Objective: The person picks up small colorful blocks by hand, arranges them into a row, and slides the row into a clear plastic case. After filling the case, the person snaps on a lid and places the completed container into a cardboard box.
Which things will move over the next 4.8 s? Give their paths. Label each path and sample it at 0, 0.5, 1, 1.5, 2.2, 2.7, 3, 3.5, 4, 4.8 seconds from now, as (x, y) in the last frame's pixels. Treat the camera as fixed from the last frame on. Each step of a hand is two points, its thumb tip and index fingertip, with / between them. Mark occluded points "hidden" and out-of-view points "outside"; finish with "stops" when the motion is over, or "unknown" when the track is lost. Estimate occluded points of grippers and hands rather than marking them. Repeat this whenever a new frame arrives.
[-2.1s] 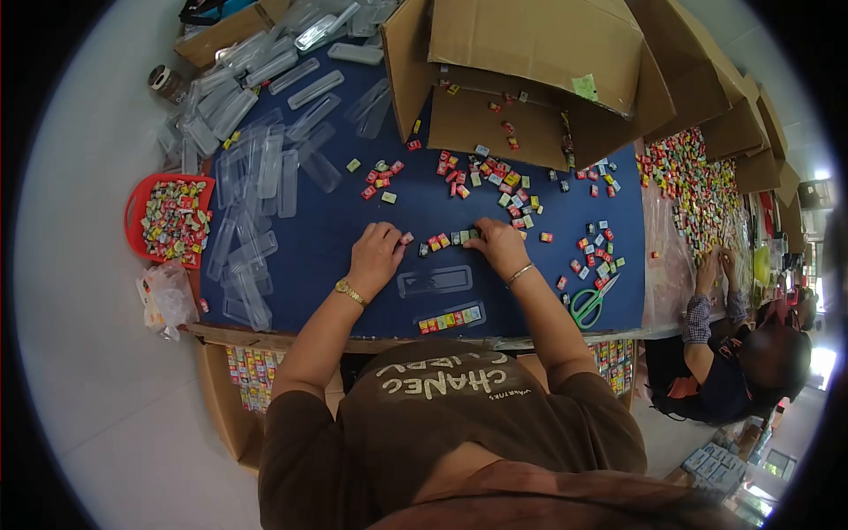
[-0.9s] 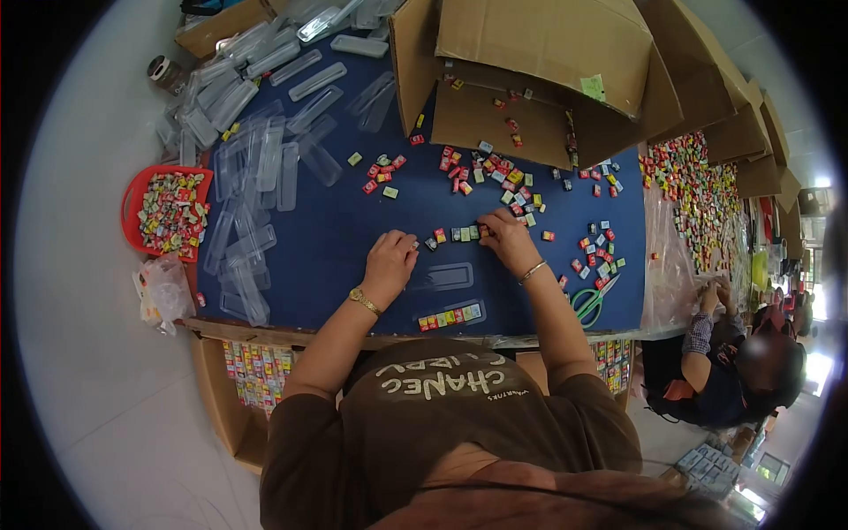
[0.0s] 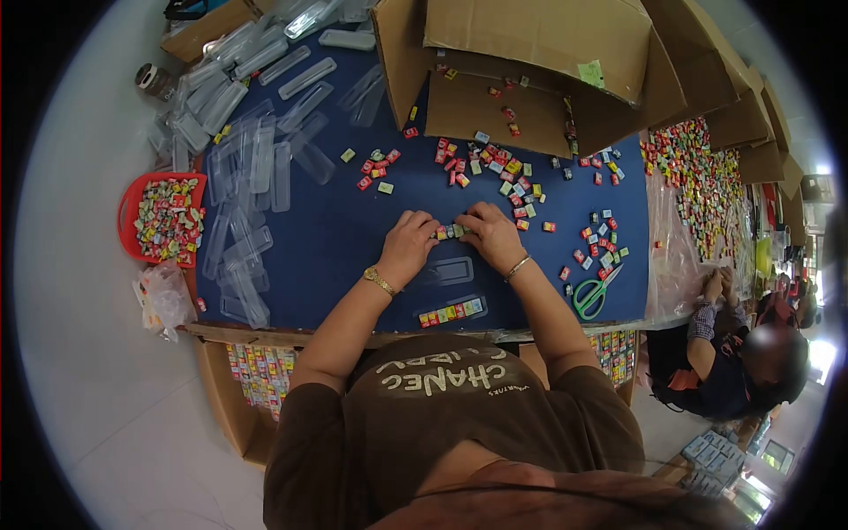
clear plastic tray: (444, 272) (444, 272) (440, 268) (439, 300) (442, 314) stops
clear plastic tray: (311, 160) (311, 160) (311, 160) (311, 160) (311, 160) (332, 208) (409, 256) (417, 258) stops
row of colorful blocks: (449, 232) (441, 272) (441, 267) (440, 300) (442, 314) stops
left hand: (434, 243)/(437, 224) (418, 287)/(420, 273) (414, 287)/(411, 275) (420, 319)/(420, 288) (407, 289)/(404, 263) (354, 228)/(345, 214) (418, 264)/(414, 250) (384, 216)/(381, 204) (401, 219)/(391, 204) (389, 219)/(388, 208)
right hand: (464, 239)/(459, 219) (462, 279)/(457, 264) (466, 277)/(469, 262) (472, 305)/(470, 288) (470, 317)/(466, 294) (443, 205)/(444, 195) (379, 194)/(366, 170) (413, 223)/(408, 210) (422, 202)/(415, 189) (380, 173)/(373, 164)

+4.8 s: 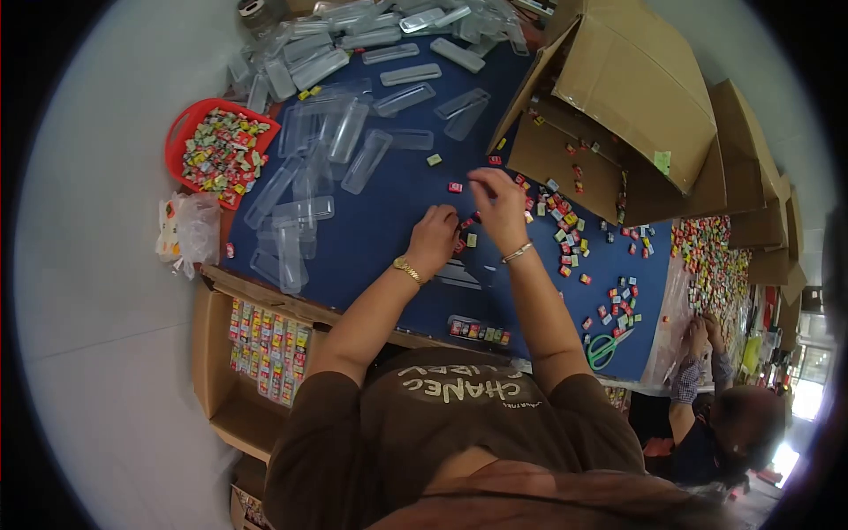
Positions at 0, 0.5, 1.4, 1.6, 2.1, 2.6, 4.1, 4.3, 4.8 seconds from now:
row of colorful blocks: hidden hidden hidden hidden (452, 232) (472, 238) (477, 242) (484, 244) (490, 244)
small light green block: (433, 159) (433, 159) (433, 159) (430, 156) (450, 193) (471, 234) hidden hidden hidden
left hand: (457, 231)/(459, 220) (451, 225)/(451, 219) (464, 247)/(462, 231) (462, 244)/(461, 230) (442, 239)/(440, 224) (457, 249)/(458, 232) (454, 252)/(464, 227) (464, 258)/(475, 232) (475, 257)/(482, 234)
right hand: (474, 186)/(471, 176) (481, 232)/(481, 218) (468, 198)/(469, 183) (429, 166)/(426, 158) (462, 240)/(454, 232) (506, 237)/(498, 225) (523, 229)/(528, 211) (524, 236)/(526, 225) (509, 259)/(513, 240)

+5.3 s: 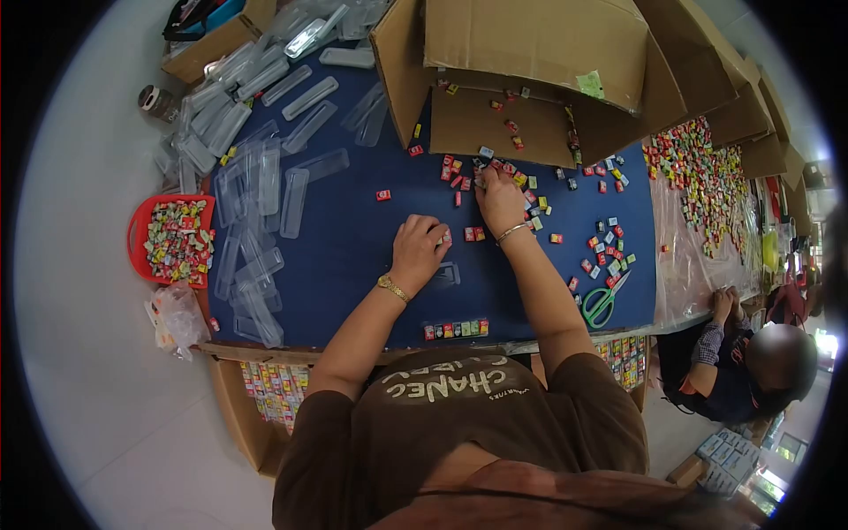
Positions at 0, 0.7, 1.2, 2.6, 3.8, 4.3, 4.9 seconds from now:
clear plastic tray: (435, 277) (435, 277) (435, 277) (428, 274) (417, 275) (444, 291) (446, 286)
row of colorful blocks: (444, 238) (427, 243) (427, 243) (429, 275) (417, 274) (444, 291) (446, 287)
small red block: (383, 195) (388, 197) hidden (357, 234) stops
left hand: (446, 248)/(446, 228) (389, 197)/(392, 181) (383, 249)/(375, 226) (414, 292)/(415, 269) (399, 298)/(396, 268) (419, 310)/(420, 292) (423, 302)/(421, 289)
right hand: (477, 186)/(483, 172) (473, 240)/(466, 226) (462, 251)/(449, 225) (446, 290)/(444, 269) (445, 280)/(433, 260) (473, 304)/(464, 287) (475, 301)/(471, 289)

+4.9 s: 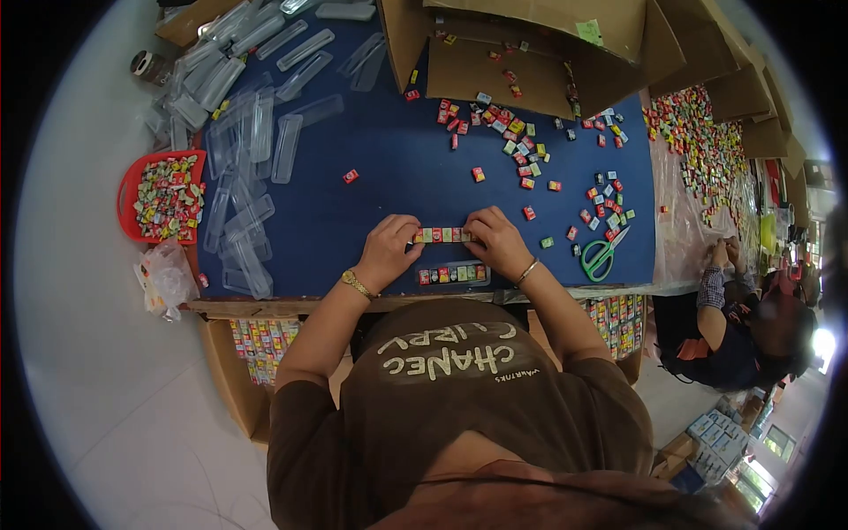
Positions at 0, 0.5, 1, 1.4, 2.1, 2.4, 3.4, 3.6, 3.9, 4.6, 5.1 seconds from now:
clear plastic tray: (441, 235) (452, 274) stops
clear plastic tray: (286, 148) (286, 148) (297, 156) (327, 196) (309, 218) (321, 227) (439, 222) (466, 215) stops
clear plastic tray: hidden hidden hidden hidden hidden (332, 218) (324, 242) stops
row of colorful blocks: (441, 235) (451, 274) stops
left hand: (417, 246)/(416, 231) (403, 264)/(399, 249) (301, 175)/(293, 170) (336, 213)/(328, 214) (327, 225)/(332, 211) (346, 238)/(343, 219) (323, 264)/(303, 257) (381, 223)/(378, 201) (456, 155)/(463, 143) (472, 199)/(481, 183) (474, 206)/(484, 186)
right hand: (472, 244)/(468, 232) (483, 275)/(485, 260) (472, 226)/(474, 219) (388, 217)/(391, 211) (338, 253)/(339, 239) (358, 252)/(358, 246) (469, 243)/(468, 233) (518, 165)/(519, 150) (493, 162)/(489, 145) (496, 191)/(495, 180) (490, 195)/(497, 186)

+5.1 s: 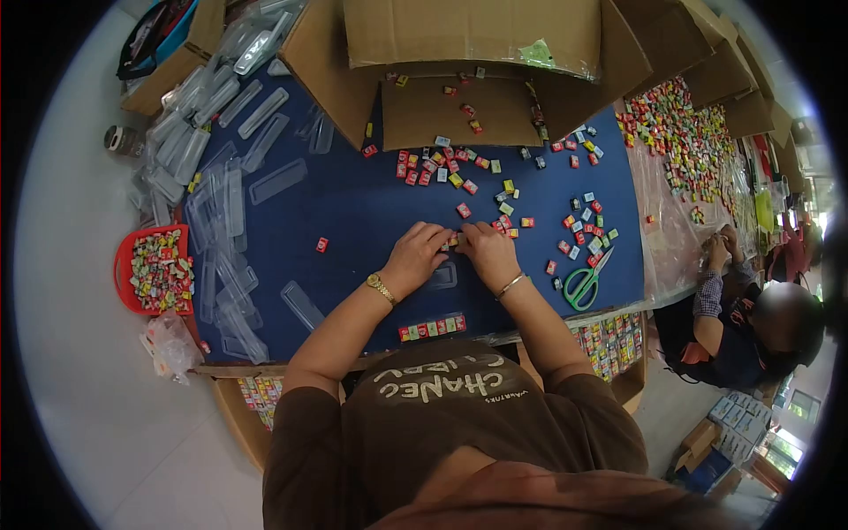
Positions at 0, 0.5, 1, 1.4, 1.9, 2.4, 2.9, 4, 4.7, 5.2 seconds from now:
clear plastic tray: (439, 276) (439, 276) (439, 276) (439, 276) (439, 276) (439, 276) (439, 276) (413, 286) (407, 282) (427, 331)
row of colorful blocks: (452, 241) (460, 239) (430, 236) (427, 238) (455, 240) (446, 242) (440, 246) (427, 281) (408, 278) (428, 329)
left hand: (445, 257)/(452, 237) (458, 216)/(463, 203) (414, 239)/(422, 222) (416, 248)/(421, 227) (440, 260)/(447, 232) (429, 258)/(435, 231) (427, 255)/(432, 240) (423, 299)/(433, 282) (391, 293)/(389, 263) (414, 348)/(413, 323)
right hand: (461, 244)/(466, 233) (483, 255)/(482, 239) (447, 243)/(439, 227) (447, 246)/(437, 229) (471, 247)/(468, 226) (485, 224)/(476, 209) (460, 249)/(452, 235) (461, 277)/(461, 260) (438, 289)/(427, 269) (461, 338)/(455, 327)

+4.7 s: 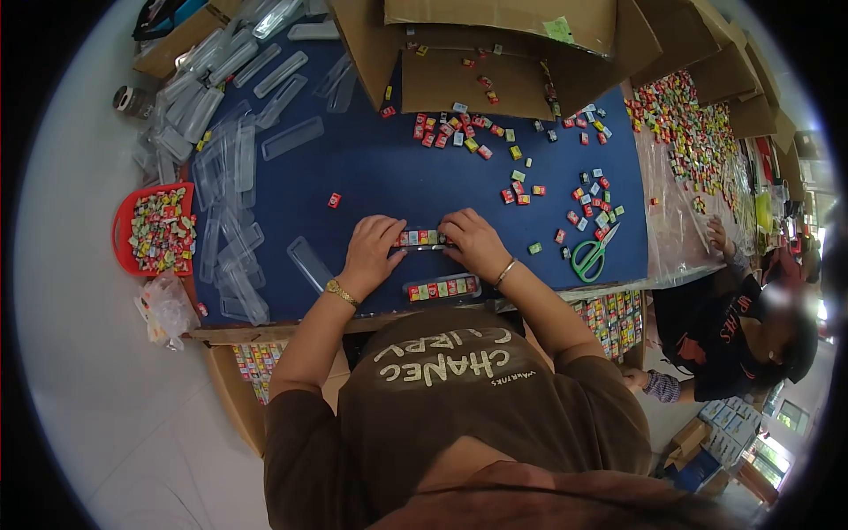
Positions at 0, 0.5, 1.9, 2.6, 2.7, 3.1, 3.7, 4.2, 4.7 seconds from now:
clear plastic tray: (420, 238) (438, 290) stops
row of colorful blocks: (420, 237) (438, 290) stops
left hand: (402, 251)/(403, 220) (424, 308)/(425, 281) (454, 186)/(457, 170) (433, 194)/(435, 179) (436, 200)/(436, 183) (446, 196)/(444, 182) (457, 183)/(449, 171) (423, 203)/(415, 188) (430, 214)/(435, 189)
right hand: (450, 250)/(440, 227) (471, 299)/(467, 286) (498, 178)/(504, 167) (263, 164)/(253, 133) (343, 187)/(337, 175) (483, 171)/(487, 160) (477, 172)/(478, 161) (481, 196)/(477, 184) (452, 197)/(448, 184)

